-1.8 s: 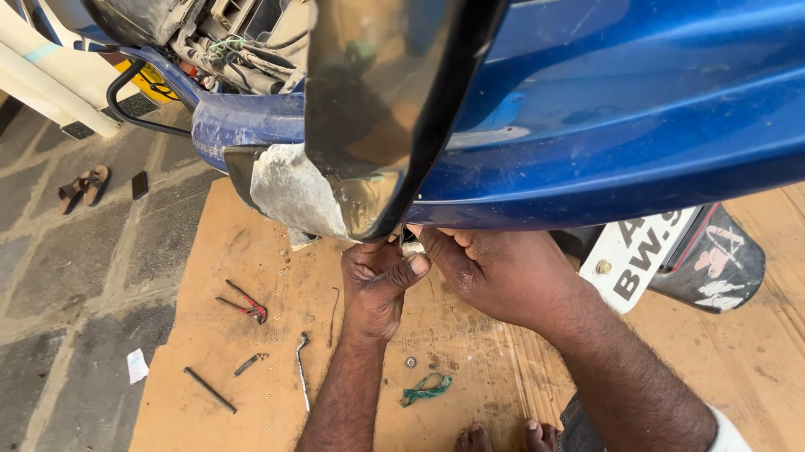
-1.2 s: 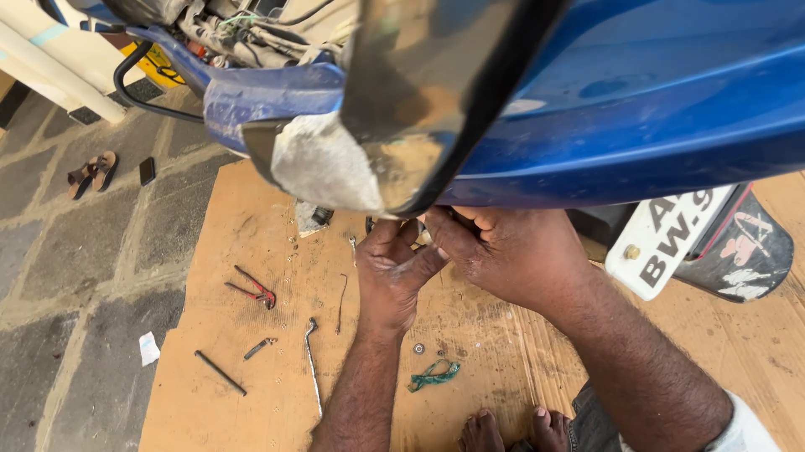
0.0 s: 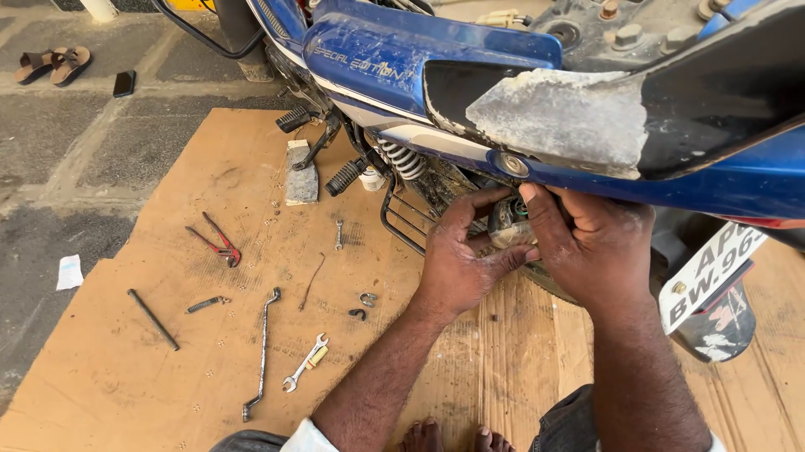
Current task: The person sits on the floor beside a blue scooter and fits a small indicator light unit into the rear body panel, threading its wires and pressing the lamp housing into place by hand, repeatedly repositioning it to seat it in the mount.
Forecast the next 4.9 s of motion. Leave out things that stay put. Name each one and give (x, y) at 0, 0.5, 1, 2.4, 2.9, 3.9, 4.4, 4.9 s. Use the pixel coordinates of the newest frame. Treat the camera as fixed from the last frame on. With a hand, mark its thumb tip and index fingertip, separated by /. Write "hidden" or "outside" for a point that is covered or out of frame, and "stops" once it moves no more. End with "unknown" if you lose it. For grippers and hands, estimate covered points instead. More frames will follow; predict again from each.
black indicator light with clear lens: (508, 229) (513, 224) (514, 233) (505, 230) (506, 238) (505, 229) (533, 226) (539, 233)
left hand: (537, 254)/(507, 195) (533, 250)/(511, 185) (542, 254)/(509, 187) (536, 261)/(508, 194) (535, 266)/(490, 195) (525, 232)/(511, 198) (532, 210)/(522, 204) (520, 230)/(509, 215)
right hand: (526, 187)/(532, 171) (526, 190)/(531, 176) (530, 190)/(535, 177) (534, 173)/(538, 165) (528, 175)/(535, 171) (542, 173)/(553, 164) (558, 162)/(564, 150) (561, 175)/(564, 167)

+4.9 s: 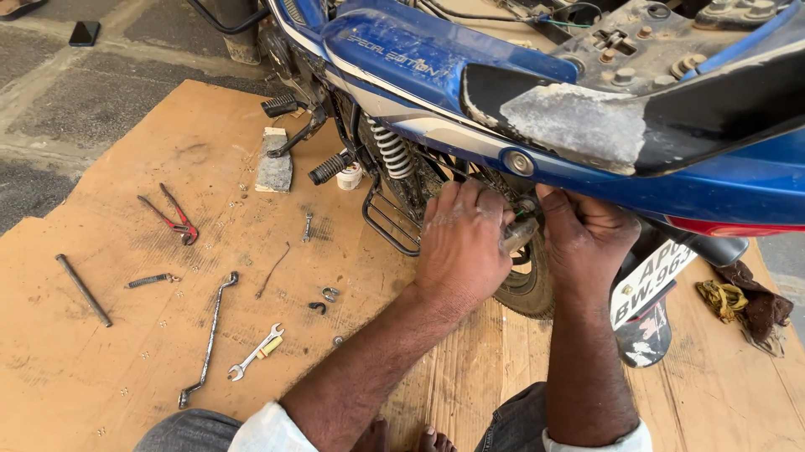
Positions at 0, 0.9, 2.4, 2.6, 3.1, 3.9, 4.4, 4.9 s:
black indicator light with clear lens: (519, 231) (501, 238) (503, 234) (506, 230) (485, 226) (481, 218) (479, 222) (487, 229)
left hand: (503, 227)/(495, 212) (502, 206)/(502, 214) (507, 219)/(498, 213) (504, 209)/(491, 213) (507, 252)/(484, 190) (488, 240)/(489, 182) (502, 254)/(485, 194) (503, 254)/(486, 196)
right hand: (546, 182)/(550, 175) (535, 187)/(542, 178) (531, 178)/(532, 181) (523, 183)/(528, 179) (516, 185)/(524, 176) (501, 188)/(505, 182) (502, 190)/(508, 185) (508, 180)/(516, 174)

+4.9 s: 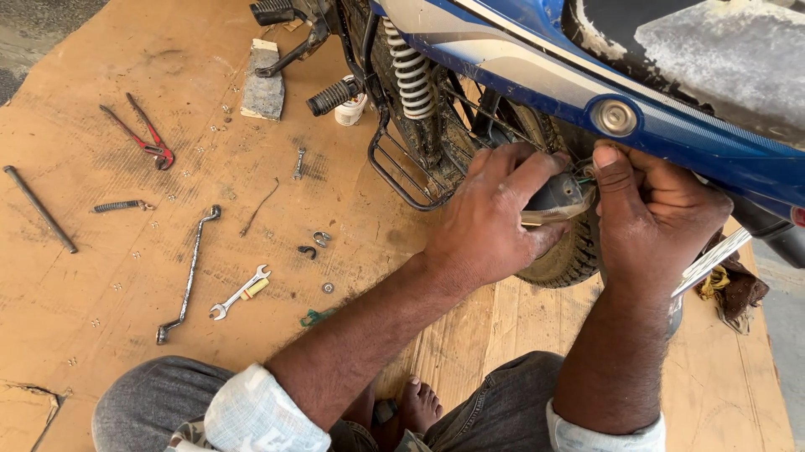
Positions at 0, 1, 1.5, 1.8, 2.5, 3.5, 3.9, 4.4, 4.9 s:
left hand: (564, 232)/(561, 160) (558, 226)/(556, 154) (565, 229)/(557, 158) (557, 226)/(555, 152) (569, 238)/(546, 170) (541, 214)/(560, 154) (539, 213)/(555, 156) (535, 218)/(556, 160) (551, 213)/(544, 162)

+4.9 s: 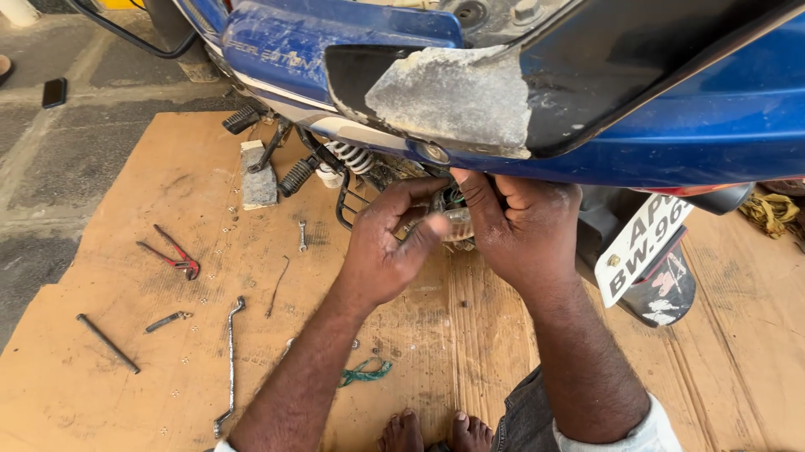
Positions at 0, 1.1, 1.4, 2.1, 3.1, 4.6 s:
left hand: (453, 232)/(440, 186) (441, 200)/(439, 206) (440, 193)/(445, 217) (463, 254)/(432, 188) (470, 240)/(459, 169) (461, 245)/(451, 161)
right hand: (455, 168)/(460, 159) (456, 168)/(459, 160) (456, 168)/(459, 160) (459, 180)/(465, 169) (454, 188)/(465, 169) (448, 201)/(447, 177)

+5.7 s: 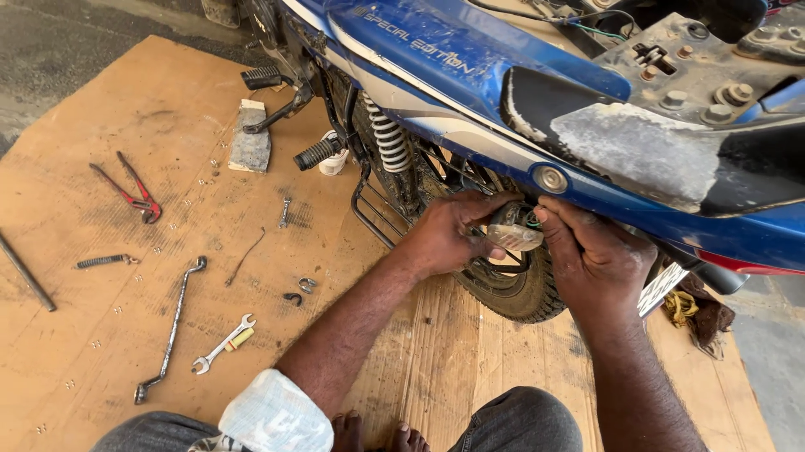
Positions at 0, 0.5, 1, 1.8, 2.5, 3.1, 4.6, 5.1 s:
left hand: (504, 258)/(515, 190) (500, 249)/(513, 190) (502, 253)/(508, 192) (497, 252)/(507, 189) (504, 252)/(512, 189) (504, 251)/(513, 189) (499, 244)/(514, 192) (501, 241)/(513, 188)
right hand: (541, 209)/(549, 196) (540, 215)/(548, 200) (545, 209)/(559, 197) (545, 209)/(557, 197) (544, 204)/(554, 193) (544, 217)/(556, 193) (531, 234)/(550, 213) (533, 233)/(550, 209)

